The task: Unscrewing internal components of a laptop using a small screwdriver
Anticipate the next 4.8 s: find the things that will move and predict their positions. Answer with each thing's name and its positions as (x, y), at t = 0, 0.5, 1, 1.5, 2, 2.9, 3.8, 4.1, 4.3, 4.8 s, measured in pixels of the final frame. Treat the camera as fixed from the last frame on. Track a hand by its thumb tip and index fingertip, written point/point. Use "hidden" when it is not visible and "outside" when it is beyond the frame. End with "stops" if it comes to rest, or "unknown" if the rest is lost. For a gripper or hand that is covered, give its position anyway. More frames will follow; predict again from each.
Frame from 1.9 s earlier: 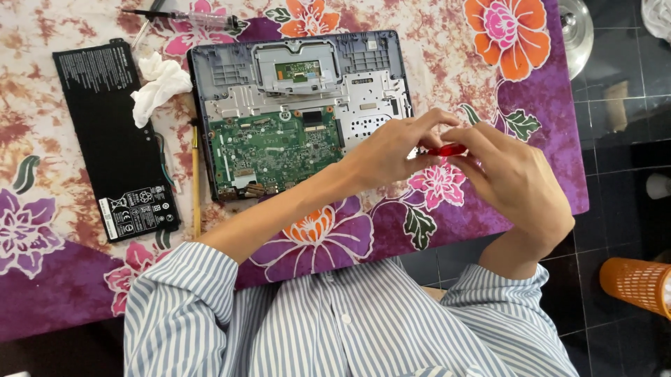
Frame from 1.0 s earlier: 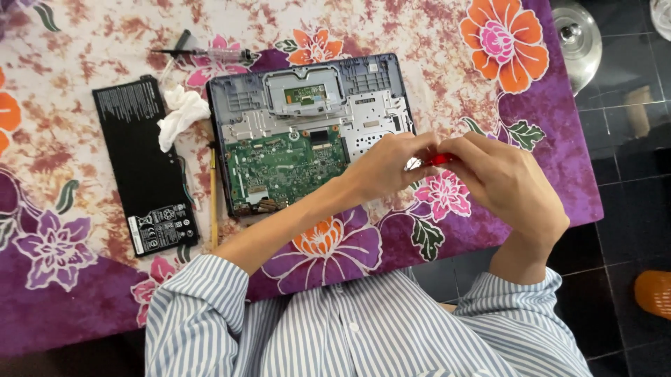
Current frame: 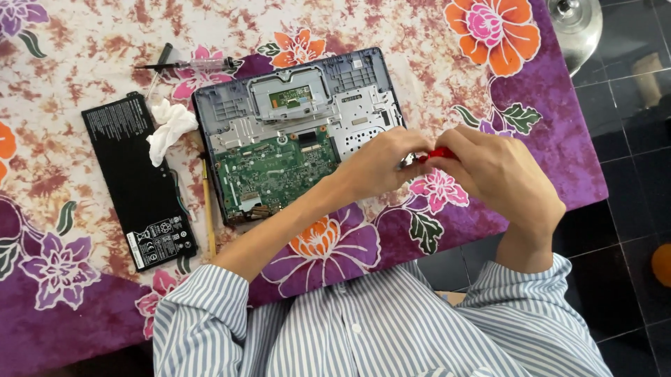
small red-handled screwdriver: (436, 155) (438, 154) (439, 156) (436, 152) (381, 139) (328, 120) (313, 105) (314, 110) (313, 113) (314, 118)
left hand: (435, 171)/(437, 160) (430, 165)/(452, 130) (432, 166)/(454, 128) (421, 149)/(442, 115) (320, 130)/(338, 130) (305, 127)/(300, 119) (262, 127)/(255, 122) (270, 133)/(243, 114) stops
right hand: (433, 161)/(454, 160) (440, 160)/(449, 152) (429, 164)/(457, 160) (430, 157)/(448, 159) (397, 144)/(396, 127) (344, 126)/(345, 111) (334, 103)/(324, 92) (334, 114)/(335, 99) (333, 116)/(332, 103) (334, 121)/(333, 108)

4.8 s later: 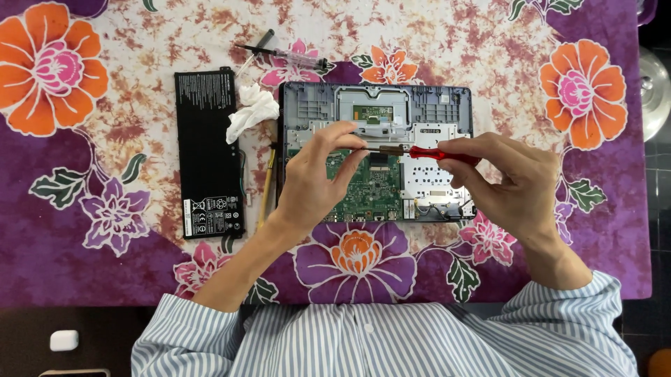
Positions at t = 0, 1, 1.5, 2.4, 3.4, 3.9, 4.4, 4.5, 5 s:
small red-handled screwdriver: (419, 152) (429, 147) (424, 145) (421, 145) (419, 146) (415, 141) (409, 144) (411, 140) (424, 137)
left hand: (365, 154)/(354, 129) (390, 187)/(394, 162) (390, 188)/(394, 162) (390, 190)/(394, 163) (387, 190)/(394, 164) (389, 189)/(393, 164) (418, 163)/(409, 133) (422, 153)/(417, 136) (415, 148)/(424, 132)
right hand: (439, 161)/(445, 150) (438, 155)/(439, 142) (431, 151)/(430, 141) (428, 152)/(427, 140) (419, 151)/(435, 150) (408, 138)/(437, 142) (405, 118)/(443, 158) (411, 115)/(449, 160) (431, 142)/(432, 138)

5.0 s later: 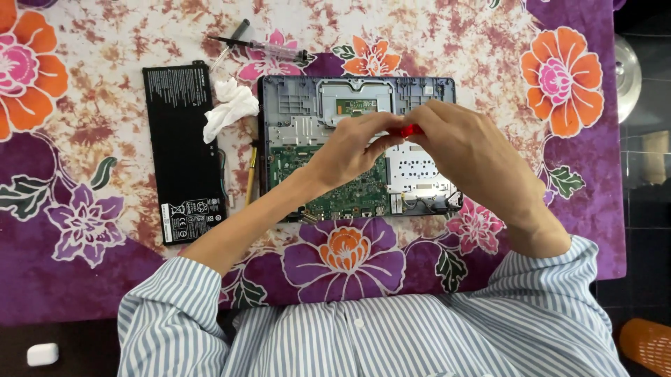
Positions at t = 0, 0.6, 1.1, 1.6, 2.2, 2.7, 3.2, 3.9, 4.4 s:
right hand: (415, 136)/(416, 132) (398, 131)/(440, 143) (392, 127)/(428, 133) (389, 135)/(428, 134) (413, 139)/(417, 133) (395, 138)/(430, 140) (392, 141)/(407, 118) (393, 135)/(424, 135) (423, 133)/(394, 119)

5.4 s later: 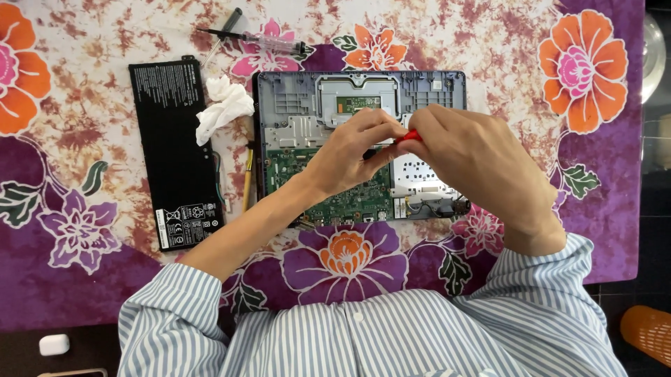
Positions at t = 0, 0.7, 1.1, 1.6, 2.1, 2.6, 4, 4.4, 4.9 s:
right hand: (401, 149)/(429, 145) (418, 149)/(420, 141) (420, 146)/(422, 144) (405, 141)/(440, 145) (397, 138)/(433, 136) (401, 145)/(442, 140) (439, 140)/(398, 118) (409, 148)/(429, 141) (411, 151)/(434, 138)

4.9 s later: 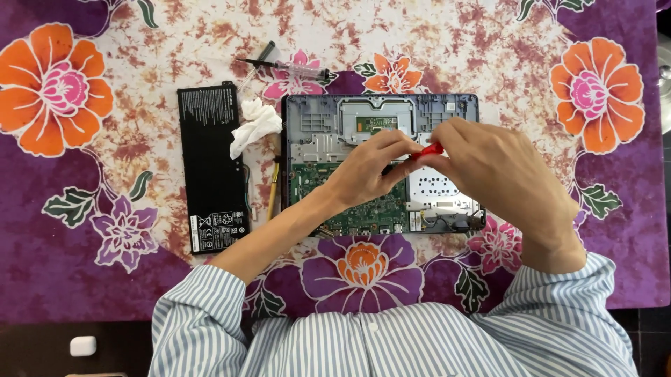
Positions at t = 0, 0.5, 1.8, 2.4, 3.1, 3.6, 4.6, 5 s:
right hand: (423, 163)/(444, 153) (424, 166)/(416, 138) (411, 154)/(444, 158) (439, 160)/(415, 148) (405, 151)/(441, 153) (403, 148)/(446, 161) (415, 164)/(450, 166) (412, 159)/(435, 163)

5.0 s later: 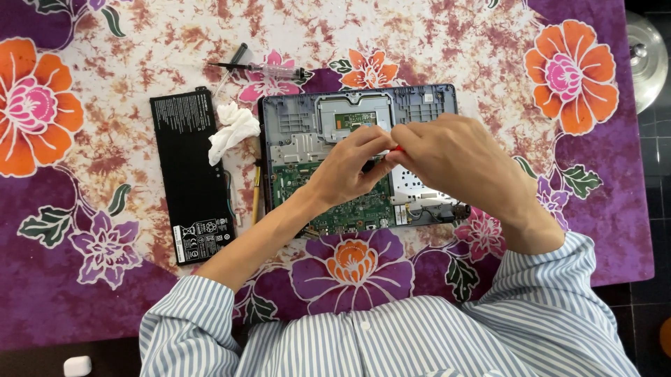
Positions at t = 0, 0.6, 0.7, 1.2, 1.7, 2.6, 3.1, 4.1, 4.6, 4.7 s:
left hand: (398, 161)/(397, 155) (398, 160)/(399, 151) (398, 161)/(398, 154) (395, 158)/(404, 140) (397, 159)/(401, 150) stops
right hand: (391, 154)/(414, 155) (391, 155)/(426, 157) (396, 163)/(398, 138) (405, 162)/(394, 140) (421, 153)/(399, 145) (398, 165)/(400, 137) (425, 150)/(413, 147) (395, 151)/(425, 153) (387, 146)/(427, 150) (386, 156)/(427, 150)

